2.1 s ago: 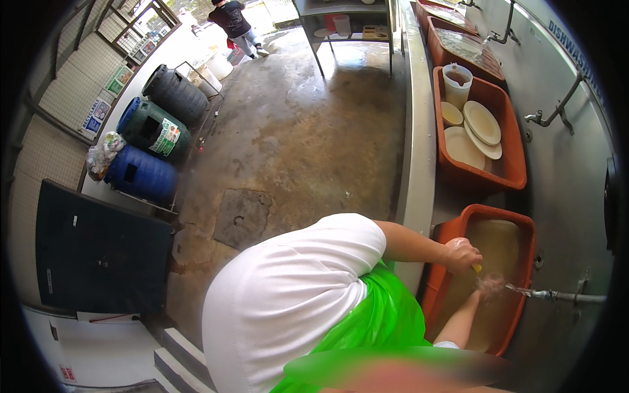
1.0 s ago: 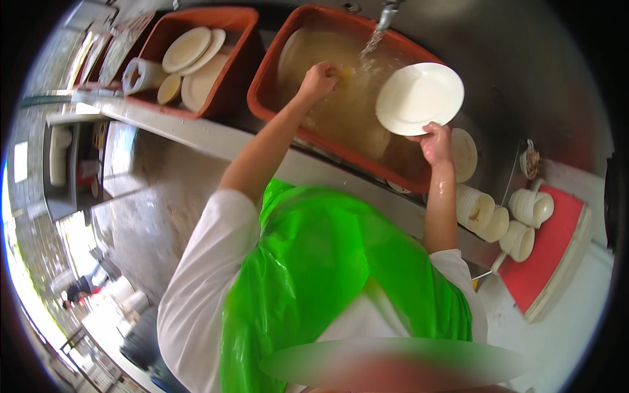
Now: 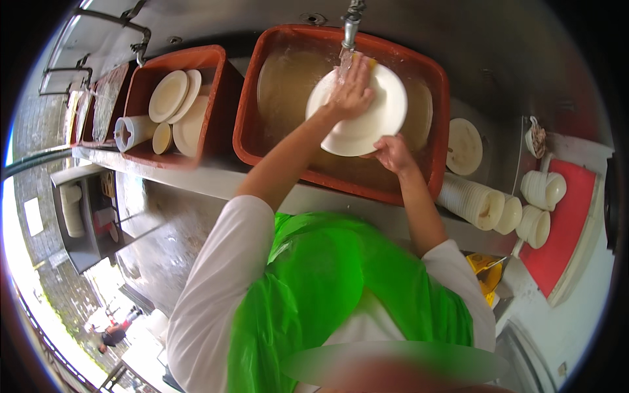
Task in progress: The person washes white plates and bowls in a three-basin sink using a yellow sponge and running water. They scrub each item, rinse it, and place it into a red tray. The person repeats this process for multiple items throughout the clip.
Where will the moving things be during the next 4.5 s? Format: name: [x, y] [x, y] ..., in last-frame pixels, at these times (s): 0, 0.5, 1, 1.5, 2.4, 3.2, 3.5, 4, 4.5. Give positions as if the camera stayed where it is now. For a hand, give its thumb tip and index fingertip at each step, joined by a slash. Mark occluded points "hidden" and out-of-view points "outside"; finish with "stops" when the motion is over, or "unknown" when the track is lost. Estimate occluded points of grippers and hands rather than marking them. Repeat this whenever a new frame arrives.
yellow sponge: [371, 63] [319, 75] hidden hidden [227, 117] [212, 94] [273, 119] stops
white plate: [357, 108] [368, 110] [354, 122] [354, 104] [217, 129] [148, 132] stops
left hand: [372, 95]/[374, 68] [341, 86]/[334, 77] [344, 73]/[374, 93] [341, 88]/[331, 86] [237, 133]/[229, 119] [206, 101]/[207, 95] [273, 127]/[272, 115] stops
right hand: [380, 139]/[370, 130] [395, 119]/[392, 113] [366, 93]/[372, 83] [395, 94]/[396, 93] [331, 105]/[338, 96] [343, 96]/[346, 96] [345, 103]/[348, 102] [342, 110]/[345, 107] [335, 109]/[339, 105]

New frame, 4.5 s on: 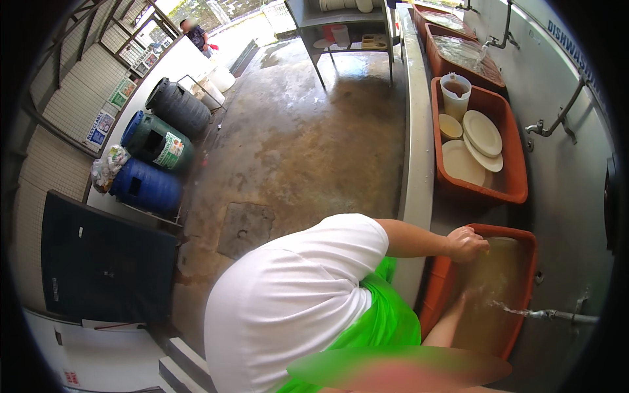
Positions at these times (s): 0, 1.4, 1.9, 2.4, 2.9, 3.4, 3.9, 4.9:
yellow sponge: [484, 252] [480, 250] [482, 251] [483, 252] [482, 249] [482, 252] [488, 320] hidden
white plate: hidden hidden hidden hidden [489, 288] [483, 342] [471, 296] [473, 319]
left hand: [478, 252]/[483, 251] [475, 252]/[480, 250] [476, 252]/[482, 251] [477, 251]/[483, 251] [476, 252]/[484, 249] [478, 259]/[485, 254] [481, 321]/[489, 319] [496, 305]/[505, 301]
right hand: [463, 288]/[464, 290] [472, 281]/[474, 282] [468, 286]/[473, 287] [465, 286]/[473, 286] [478, 288]/[491, 288] [481, 368]/[484, 357] [476, 338]/[479, 319] [476, 340]/[473, 337]

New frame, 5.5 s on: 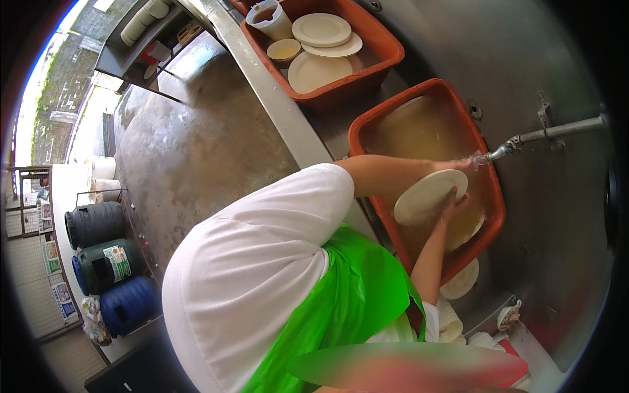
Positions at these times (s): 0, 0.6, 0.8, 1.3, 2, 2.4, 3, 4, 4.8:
yellow sponge: hidden hidden hidden [398, 128] hidden hidden hidden [399, 156] [399, 154]
white plate: [430, 197] [431, 117] [359, 65] [329, 30] stops
white plate: hidden hidden hidden hidden hidden hidden hidden [460, 203] [456, 234]
left hand: [470, 166]/[470, 191] [402, 103]/[399, 95] [322, 52]/[322, 55] [392, 124]/[402, 119] [401, 153]/[403, 147] [404, 149]/[406, 141] [395, 151]/[399, 144] [392, 155]/[400, 151] [394, 155]/[402, 150]
right hand: [458, 190]/[463, 194] [432, 189]/[434, 195] [420, 179]/[423, 184] [405, 162]/[409, 165] [424, 174]/[422, 176] [435, 182]/[434, 182] [441, 194]/[442, 189] [449, 216]/[451, 224] [472, 246]/[467, 250]

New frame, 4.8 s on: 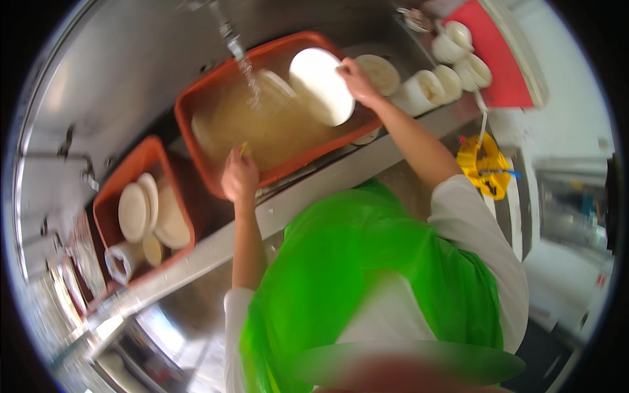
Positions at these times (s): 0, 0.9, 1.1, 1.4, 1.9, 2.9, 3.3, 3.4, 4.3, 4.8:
yellow sponge: [245, 150] [246, 97] [247, 88] [250, 86] [256, 84] hidden hidden hidden hidden [176, 171]
white plate: [322, 86] [392, 59] [374, 81] [275, 102] [265, 108] [287, 94] [300, 83] [281, 111] [179, 152] [134, 216]
left hand: [245, 156]/[241, 147] [252, 121]/[252, 115] [248, 97]/[251, 90] [262, 84]/[265, 70] [261, 88]/[260, 76] [270, 89]/[264, 82] [268, 90]/[291, 97] [274, 91]/[297, 99] [171, 173]/[161, 174] [172, 173]/[177, 168]
right hand: [334, 69]/[339, 73] [413, 93]/[406, 75] [392, 104]/[375, 87] [296, 120]/[294, 120] [291, 110]/[274, 110] [323, 83]/[307, 82] [326, 74]/[334, 66] [305, 82]/[313, 69] [287, 130]/[292, 129] [295, 98]/[295, 100]

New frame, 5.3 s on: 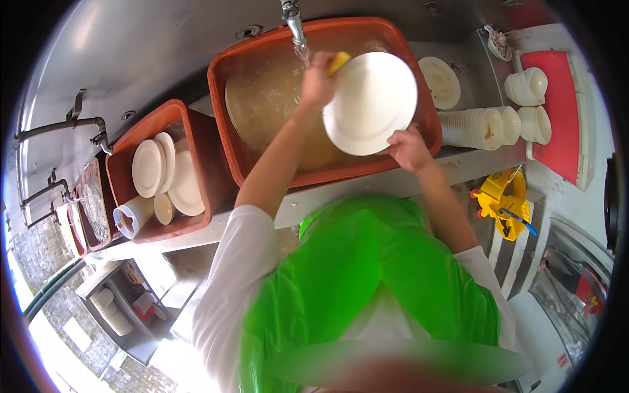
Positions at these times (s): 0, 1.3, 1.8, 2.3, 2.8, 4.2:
yellow sponge: [338, 63] [356, 133] [319, 125] [278, 119] [237, 114] [334, 58]
white plate: [370, 103] [378, 84] [344, 114] [207, 112] [170, 152] [170, 152]
left hand: [341, 70]/[337, 58] [334, 80]/[363, 92] [322, 100]/[313, 92] [186, 138]/[188, 134] [239, 117]/[237, 111] [346, 81]/[340, 51]
right hand: [388, 134]/[378, 115] [392, 61]/[390, 61] [352, 82]/[363, 80] [343, 121]/[352, 122] [376, 89]/[394, 67] [373, 123]/[360, 109]

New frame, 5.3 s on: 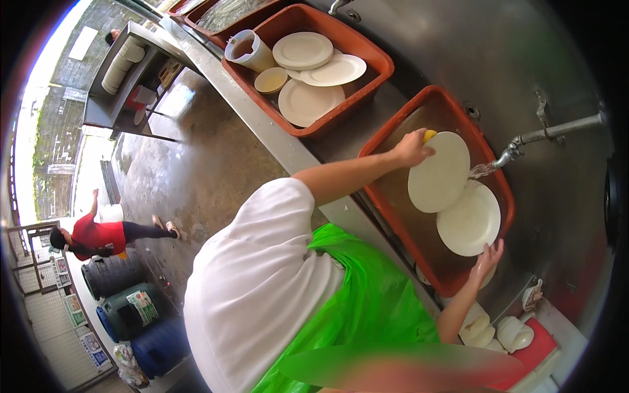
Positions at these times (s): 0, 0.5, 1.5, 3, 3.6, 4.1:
yellow sponge: [429, 136] [463, 234] [465, 218] [465, 212] [462, 218] [458, 224]
white plate: [438, 171] [452, 187] [463, 194] hidden [480, 216] [479, 177]
white plate: [469, 218] [482, 194] [485, 214] [476, 219] [436, 173] [443, 196]
left hand: [434, 156]/[432, 139] [448, 240]/[471, 229] [453, 216]/[467, 203] [460, 219]/[469, 213] [433, 147]/[428, 142] [443, 231]/[464, 226]
right hand: [487, 242]/[495, 238] [486, 218]/[472, 200] [492, 216]/[480, 200] [467, 241]/[468, 224] [470, 234]/[478, 231] [484, 222]/[464, 198]

